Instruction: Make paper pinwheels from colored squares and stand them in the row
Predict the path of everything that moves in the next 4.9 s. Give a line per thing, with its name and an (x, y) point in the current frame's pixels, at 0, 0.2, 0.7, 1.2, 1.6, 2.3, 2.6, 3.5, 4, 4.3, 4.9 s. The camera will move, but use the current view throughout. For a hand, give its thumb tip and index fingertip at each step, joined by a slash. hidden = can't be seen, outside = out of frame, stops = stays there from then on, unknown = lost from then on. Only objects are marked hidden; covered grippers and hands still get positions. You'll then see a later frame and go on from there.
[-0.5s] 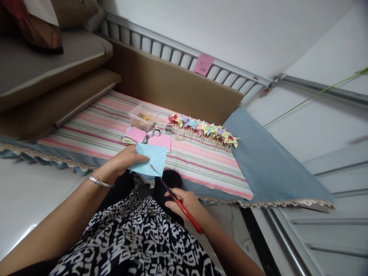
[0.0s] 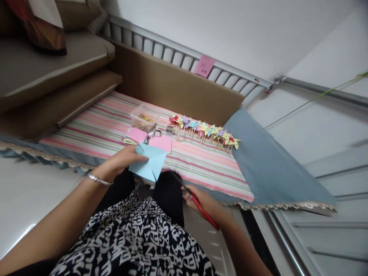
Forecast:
light blue paper square: (149, 162) (158, 173) (164, 166) (158, 162) (152, 160) (154, 161) (154, 161) (154, 160) (150, 157) (157, 173) (165, 166)
red-handled scissors: (193, 197) (193, 171) (188, 165) (182, 171) (178, 201) (177, 204) (176, 202) (176, 201) (179, 209) (197, 179) (187, 169)
left hand: (151, 160)/(150, 158) (158, 171)/(158, 169) (159, 157)/(160, 158) (162, 161)/(160, 157) (155, 160)/(153, 156) (157, 161)/(155, 158) (157, 161)/(154, 158) (156, 160)/(154, 158) (152, 157)/(150, 154) (158, 172)/(158, 169) (163, 164)/(165, 163)
right hand: (187, 200)/(182, 190) (181, 175)/(183, 163) (177, 167)/(179, 157) (172, 173)/(175, 163) (167, 203)/(166, 195) (165, 203)/(165, 203) (165, 202)/(164, 202) (166, 201)/(164, 202) (178, 213)/(171, 208) (186, 180)/(187, 171) (177, 169)/(180, 161)

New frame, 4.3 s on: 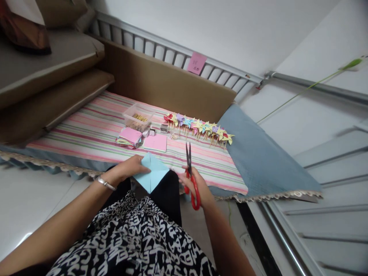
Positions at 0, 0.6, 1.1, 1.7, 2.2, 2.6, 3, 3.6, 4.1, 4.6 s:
light blue paper square: (151, 172) (159, 165) (149, 159) (148, 158) (150, 159) (150, 159) (150, 160) (148, 159) (154, 171) (159, 166)
red-handled scissors: (191, 176) (181, 167) (176, 182) (174, 197) (174, 198) (173, 197) (173, 198) (171, 201) (189, 175) (181, 167)
left hand: (151, 171)/(153, 168) (156, 163)/(158, 162) (151, 159)/(149, 158) (150, 158)/(149, 156) (152, 160)/(150, 157) (152, 160)/(150, 158) (152, 161)/(150, 159) (149, 160)/(148, 158) (154, 172)/(154, 170) (155, 161)/(157, 161)
right hand: (180, 177)/(181, 169) (170, 167)/(174, 159) (167, 185)/(166, 172) (164, 198)/(162, 198) (163, 198)/(162, 198) (163, 198)/(162, 198) (162, 199)/(162, 200) (166, 206)/(161, 199) (178, 176)/(180, 167) (171, 169)/(175, 161)

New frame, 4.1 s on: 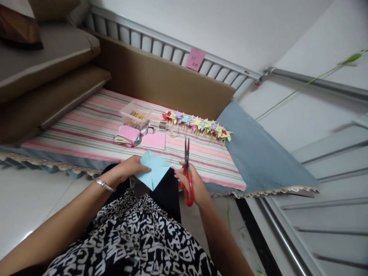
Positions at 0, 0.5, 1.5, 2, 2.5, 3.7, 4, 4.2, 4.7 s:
light blue paper square: (152, 169) (157, 164) (149, 159) (151, 160) (150, 160) (148, 157) (143, 156) (151, 167) (158, 175)
red-handled scissors: (187, 172) (179, 164) (176, 195) (176, 195) (175, 195) (173, 199) (183, 204) (191, 180) (176, 168)
left hand: (152, 170)/(152, 168) (153, 159)/(155, 158) (151, 158)/(150, 156) (151, 160)/(150, 158) (151, 160)/(151, 158) (149, 156)/(148, 153) (145, 156)/(145, 153) (151, 166)/(151, 164) (157, 173)/(157, 173)
right hand: (177, 173)/(179, 164) (169, 166)/(173, 159) (166, 195)/(165, 196) (166, 197)/(165, 198) (165, 197)/(164, 198) (167, 203)/(164, 199) (179, 205)/(173, 198) (181, 180)/(181, 172) (169, 172)/(168, 161)

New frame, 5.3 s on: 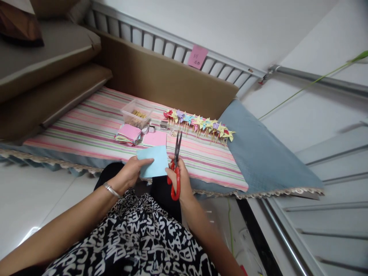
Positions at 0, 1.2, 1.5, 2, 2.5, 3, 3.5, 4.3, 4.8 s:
light blue paper square: (154, 162) (150, 161) (150, 160) (150, 160) (150, 160) (149, 160) (144, 155) (147, 149) (160, 118)
red-handled scissors: (176, 166) (178, 196) (177, 196) (177, 197) (177, 196) (178, 198) (181, 203) (199, 157) (199, 152)
left hand: (156, 159)/(155, 155) (154, 159)/(150, 154) (153, 158)/(151, 155) (153, 159)/(151, 154) (152, 159)/(151, 156) (153, 159)/(151, 156) (146, 154)/(145, 149) (150, 148)/(148, 144) (162, 117)/(160, 114)
right hand: (166, 169)/(169, 158) (168, 197)/(165, 198) (165, 196)/(164, 196) (165, 198)/(164, 198) (166, 198)/(165, 199) (166, 199)/(166, 199) (179, 208)/(172, 203) (198, 158)/(200, 154) (179, 118)/(175, 120)

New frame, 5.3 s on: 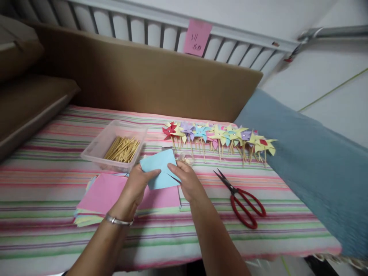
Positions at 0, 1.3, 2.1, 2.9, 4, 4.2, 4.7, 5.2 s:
light blue paper square: (160, 169) (149, 160) (153, 160) (156, 161) (168, 158) (170, 156) (151, 161) (151, 162)
left hand: (163, 168)/(159, 159) (145, 160)/(147, 151) (149, 161)/(151, 151) (156, 162)/(153, 153) unknown
right hand: (169, 163)/(166, 163) (166, 173)/(157, 170) (156, 180)/(149, 182) (174, 166)/(179, 155) (174, 172)/(172, 169) (176, 173)/(173, 170) (165, 177)/(158, 175) (162, 179)/(154, 172)

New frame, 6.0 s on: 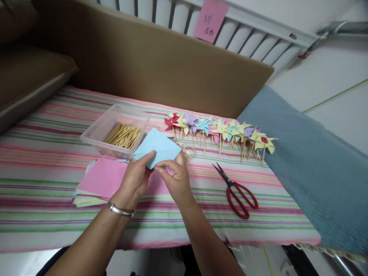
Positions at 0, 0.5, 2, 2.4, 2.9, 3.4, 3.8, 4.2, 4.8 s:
light blue paper square: (156, 150) (164, 152) (168, 167) (169, 164) (155, 155) (156, 155) (161, 158) (159, 161) (167, 169)
left hand: (158, 151)/(154, 143) (165, 155)/(161, 153) (172, 168)/(168, 162) (171, 165)/(170, 161) (157, 154)/(155, 152) (159, 157)/(157, 156) (164, 161)/(161, 161) (165, 163)/(163, 163) (165, 173)/(162, 176)
right hand: (157, 166)/(155, 166) (165, 160)/(165, 161) (170, 169)/(170, 157) (170, 163)/(173, 152) (176, 164)/(169, 156) (165, 166)/(163, 168) (165, 164)/(164, 166) (165, 164)/(165, 166) (169, 171)/(169, 149)

